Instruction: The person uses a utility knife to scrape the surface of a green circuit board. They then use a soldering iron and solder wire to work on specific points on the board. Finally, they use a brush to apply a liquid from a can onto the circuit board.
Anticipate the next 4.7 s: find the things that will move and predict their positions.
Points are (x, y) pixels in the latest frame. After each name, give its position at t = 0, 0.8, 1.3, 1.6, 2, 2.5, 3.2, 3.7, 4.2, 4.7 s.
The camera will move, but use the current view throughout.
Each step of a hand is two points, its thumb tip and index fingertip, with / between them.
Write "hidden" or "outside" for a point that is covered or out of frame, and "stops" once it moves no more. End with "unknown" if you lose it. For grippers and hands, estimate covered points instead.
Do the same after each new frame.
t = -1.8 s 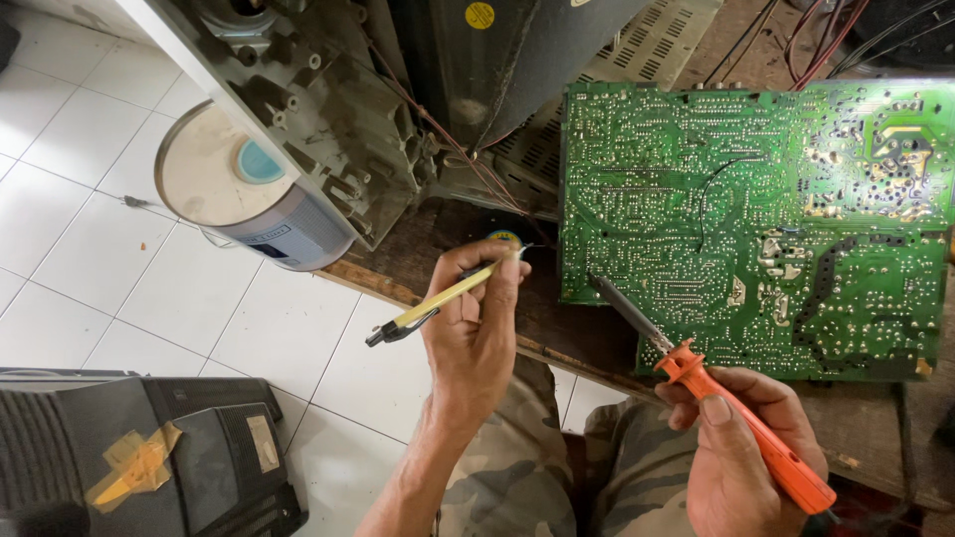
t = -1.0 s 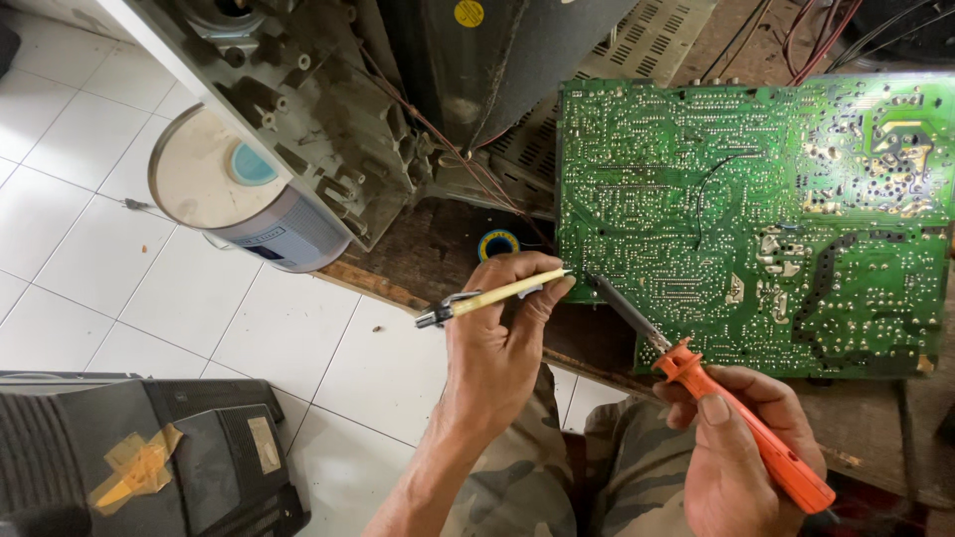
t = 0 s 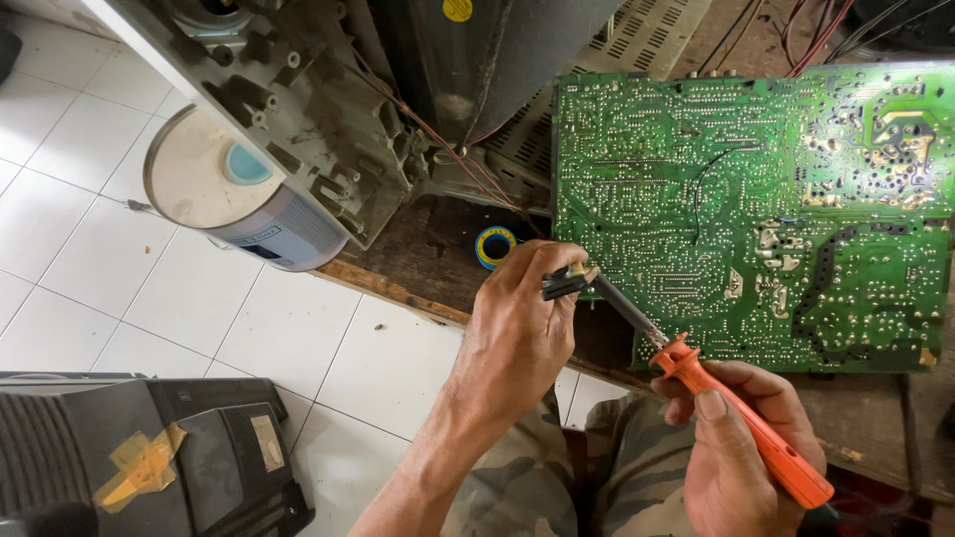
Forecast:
yellow utility knife: (567, 280) (570, 276) (490, 265) (488, 270) (513, 276) (505, 279) (492, 281) (431, 274) (502, 294) (518, 293)
orange-handled soldering iron: (709, 388) (708, 387) (716, 392) (706, 386) (705, 385) (719, 393) (707, 392) (783, 365) (766, 357) (751, 346)
left hand: (570, 289)/(583, 268) (581, 278)/(587, 262) (559, 270)/(559, 259) (553, 273)/(551, 262) (570, 279)/(570, 268) (562, 279)/(563, 269) (553, 279)/(553, 266) (500, 257)/(498, 246) (564, 286)/(567, 273) (573, 286)/(574, 273)
right hand: (712, 405)/(711, 377) (709, 404)/(712, 376) (721, 411)/(723, 380) (712, 405)/(715, 376) (712, 406)/(713, 375) (721, 410)/(724, 380) (706, 414)/(720, 381) (793, 395)/(796, 357) (778, 373)/(780, 350) (762, 363)/(760, 337)

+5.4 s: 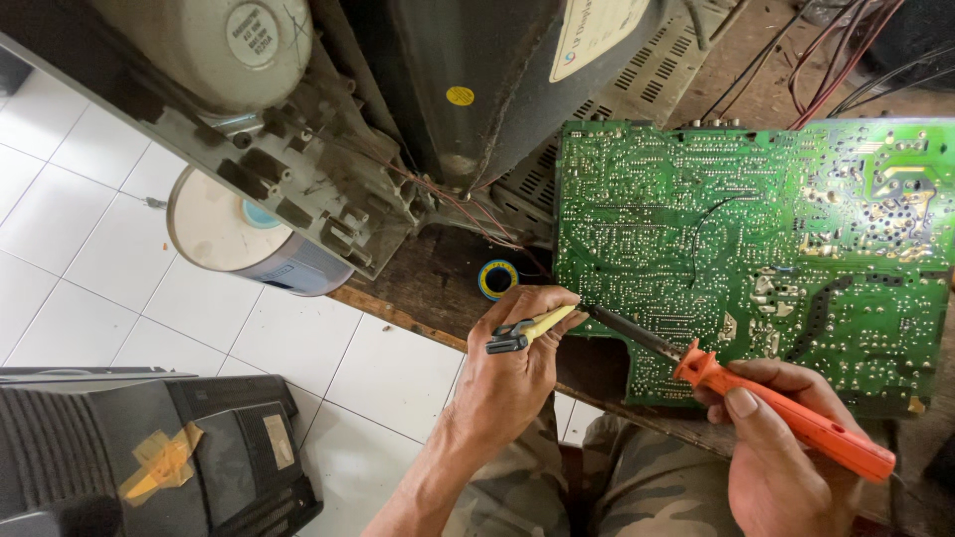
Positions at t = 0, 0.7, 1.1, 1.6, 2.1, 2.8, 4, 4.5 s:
yellow utility knife: (533, 328) (455, 299) (475, 305) (515, 318) (524, 318) (484, 308) (501, 310) (511, 314)
left hand: (575, 323)/(578, 311) (528, 308)/(535, 302) (543, 313)/(549, 307) (567, 320)/(569, 312) (573, 321)/(576, 312) (549, 311)/(554, 303) (558, 316)/(563, 307) (565, 318)/(568, 308)

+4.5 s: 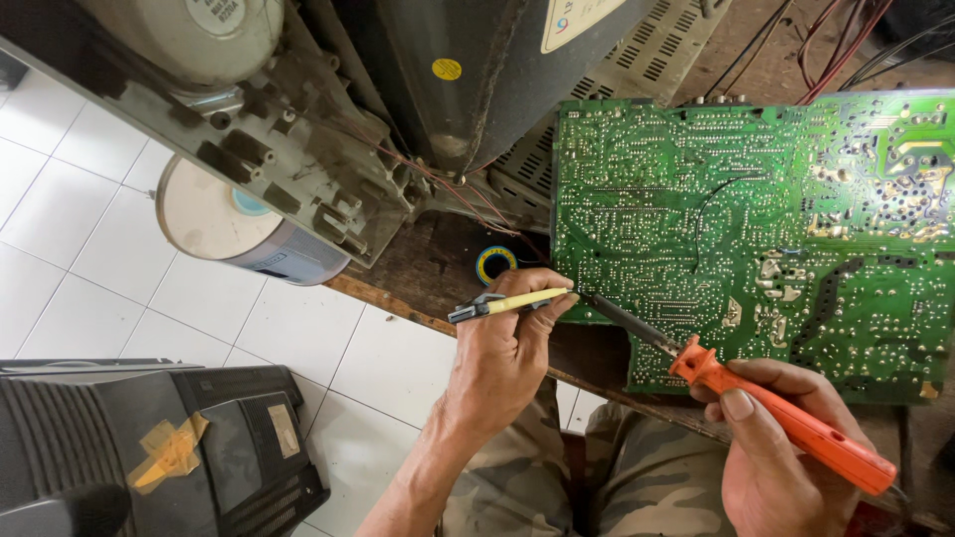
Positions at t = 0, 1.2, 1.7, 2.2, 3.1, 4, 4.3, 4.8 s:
yellow utility knife: (510, 303) (504, 302) (523, 312) stops
orange-handled soldering iron: (733, 385) (737, 380) (737, 381) (745, 387) (736, 381) (733, 386) (755, 390) (754, 391)
right hand: (740, 403)/(743, 375) (747, 394)/(741, 372) (744, 398)/(745, 375) (753, 402)/(751, 375) (742, 399)/(744, 373) (740, 408)/(746, 377) (765, 411)/(766, 377) (764, 413)/(763, 378)

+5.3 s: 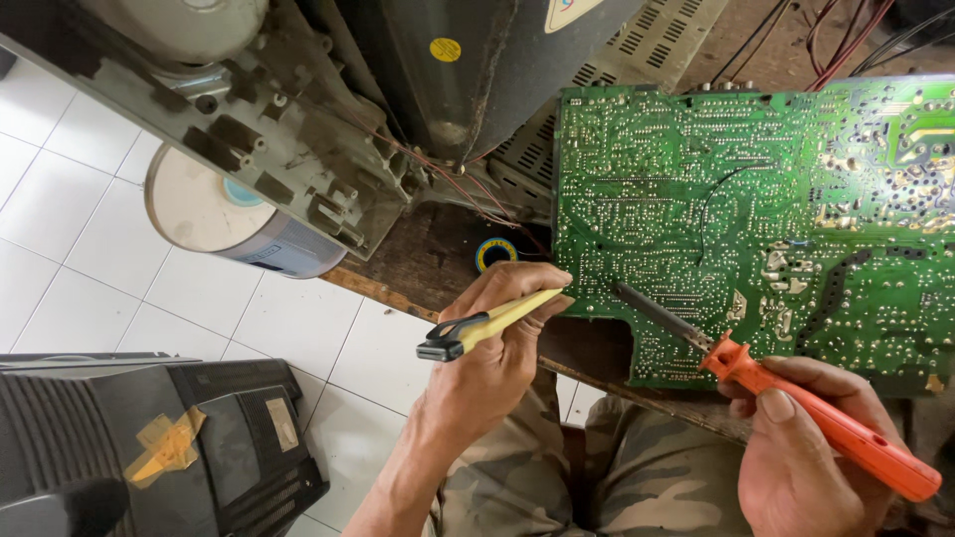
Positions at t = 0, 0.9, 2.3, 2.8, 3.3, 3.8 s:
yellow utility knife: (489, 325) (503, 322) (456, 432) (454, 422) (441, 356) (448, 315)
orange-handled soldering iron: (767, 385) (754, 382) (839, 456) (842, 457) (846, 451) (841, 443)
left hand: (553, 301)/(566, 289) (561, 305)/(567, 293) (500, 445)/(488, 453) (498, 447)/(499, 427) (485, 406)/(482, 410) (472, 376)/(476, 382)
right hand: (777, 403)/(776, 368) (760, 402)/(766, 369) (886, 481)/(852, 454) (885, 483)/(858, 452) (891, 485)/(860, 444) (888, 474)/(856, 437)

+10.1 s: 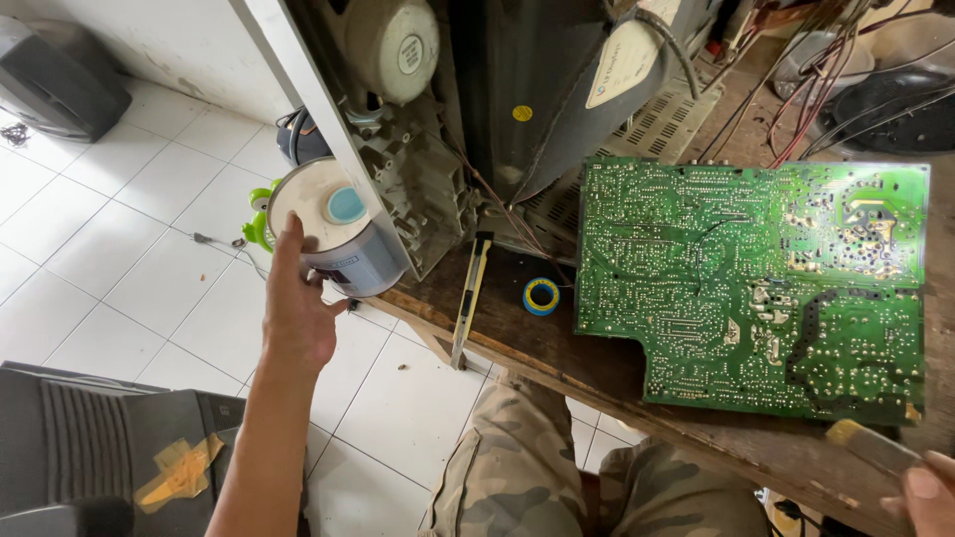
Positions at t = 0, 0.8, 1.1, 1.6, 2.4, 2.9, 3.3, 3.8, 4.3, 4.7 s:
brush with orange wooden handle: (903, 461) (894, 468) (812, 451) (782, 377) (634, 306) (771, 355) (836, 427) (779, 424) (766, 421) (704, 419)
metal can with blue cap: (334, 228) (330, 231) (330, 231) (330, 231) (330, 231) (330, 231) (330, 231) (331, 232) (318, 251) (314, 310)
left hand: (290, 231)/(318, 257) (579, 326)/(562, 270) (588, 320)/(572, 273) (590, 320)/(578, 281) (606, 347)/(581, 281) (587, 355)/(560, 283) (374, 315)/(299, 296) (291, 228)/(307, 231) (279, 261)/(298, 261) (275, 329)/(284, 335)
right hand: (889, 487)/(934, 443) (846, 475)/(844, 457) (780, 459)/(788, 443) (715, 364)/(733, 360) (597, 322)/(602, 322) (690, 348)/(674, 342) (800, 414)/(787, 395) (746, 415)/(737, 393) (725, 408)/(707, 391) (649, 413)/(629, 387)

